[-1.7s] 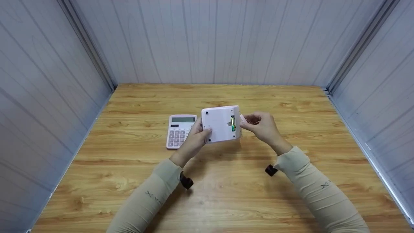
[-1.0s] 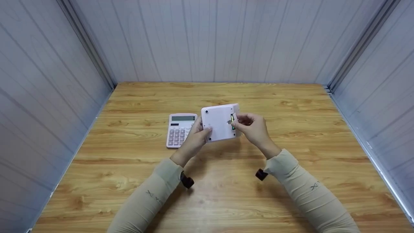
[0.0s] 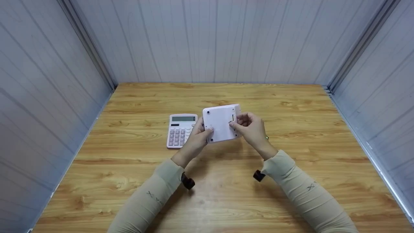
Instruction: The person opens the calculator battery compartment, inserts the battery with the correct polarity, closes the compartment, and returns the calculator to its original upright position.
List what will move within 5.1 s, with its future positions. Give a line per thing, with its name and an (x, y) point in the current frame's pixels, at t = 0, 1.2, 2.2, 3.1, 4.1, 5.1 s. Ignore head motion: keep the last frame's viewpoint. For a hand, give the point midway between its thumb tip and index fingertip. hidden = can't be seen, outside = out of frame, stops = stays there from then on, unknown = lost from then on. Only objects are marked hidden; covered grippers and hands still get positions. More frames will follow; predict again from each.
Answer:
left hand: (210, 120) (209, 120) (212, 124) (217, 128) (226, 135) (217, 129)
right hand: (231, 120) (235, 117) (235, 122) (234, 121) (236, 123) (243, 122)

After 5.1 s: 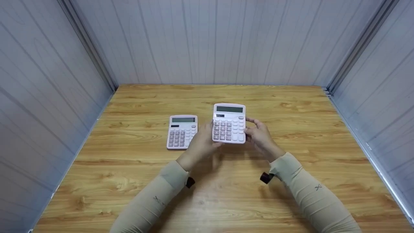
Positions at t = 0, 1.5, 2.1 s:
left hand: (217, 130) (217, 143) (216, 145)
right hand: (243, 123) (238, 131) (238, 132)

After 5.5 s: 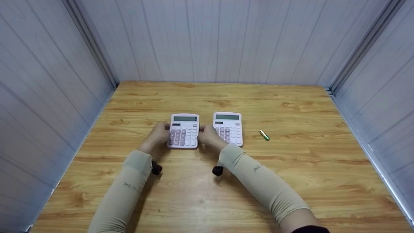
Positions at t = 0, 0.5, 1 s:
pink calculator: (184, 131) (184, 127) (190, 121)
left hand: (168, 129) (167, 124) (174, 116)
right hand: (196, 133) (197, 131) (202, 127)

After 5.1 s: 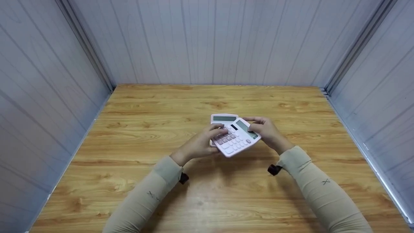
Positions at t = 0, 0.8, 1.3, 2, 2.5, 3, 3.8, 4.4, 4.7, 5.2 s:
pink calculator: (235, 137) (234, 135) (229, 126) (223, 121) (221, 122) (221, 123) (222, 126) (223, 127) (223, 128) (220, 125)
left hand: (223, 140) (225, 136) (221, 127) (214, 120) stops
right hand: (243, 124) (241, 126) (245, 117) (241, 119) (238, 121) (238, 120) (233, 120) stops

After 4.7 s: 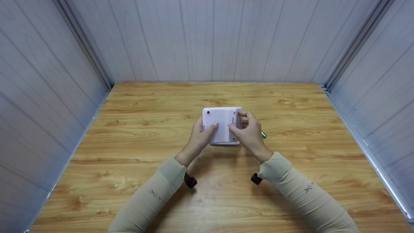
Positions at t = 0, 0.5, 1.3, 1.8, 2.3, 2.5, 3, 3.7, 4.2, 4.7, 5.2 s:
pink calculator: (223, 125) (219, 122) (218, 121) (216, 120) (214, 120) (215, 120) (210, 116) (205, 113) stops
small pink battery cover: (234, 124) (234, 121) (234, 120) (246, 120) (246, 131) (245, 135) (249, 142) (249, 146) (252, 149) stops
left hand: (213, 118) (211, 116) (209, 115) (205, 114) (204, 113) (204, 114) (199, 110) (193, 107) (192, 108) (193, 110) (195, 110)
right hand: (231, 118) (229, 118) (231, 117) (241, 119) (243, 129) (243, 135) (245, 144) (247, 149) (254, 130) (259, 124) (257, 129)

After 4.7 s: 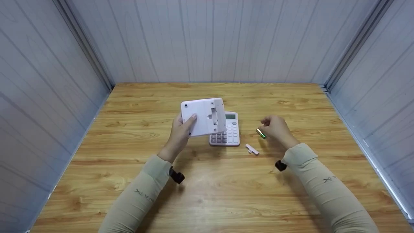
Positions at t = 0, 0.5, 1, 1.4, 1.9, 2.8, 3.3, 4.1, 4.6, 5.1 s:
pink calculator: (203, 117) (205, 117) (206, 118) (206, 119) (207, 120) (209, 120) (210, 121) (212, 121) (214, 121) (215, 122)
green and gold battery: (261, 133) (260, 133) (259, 132) (259, 130) (256, 118) (254, 113) (247, 114) (237, 116) (230, 118) (228, 119)
left hand: (193, 110) (194, 111) (195, 112) (195, 113) (196, 113) (198, 114) (200, 114) (202, 114) (203, 115) (206, 115)
right hand: (258, 124) (257, 130) (257, 134) (256, 130) (254, 119) (250, 114) (244, 113) (234, 113) (228, 116) (226, 117)

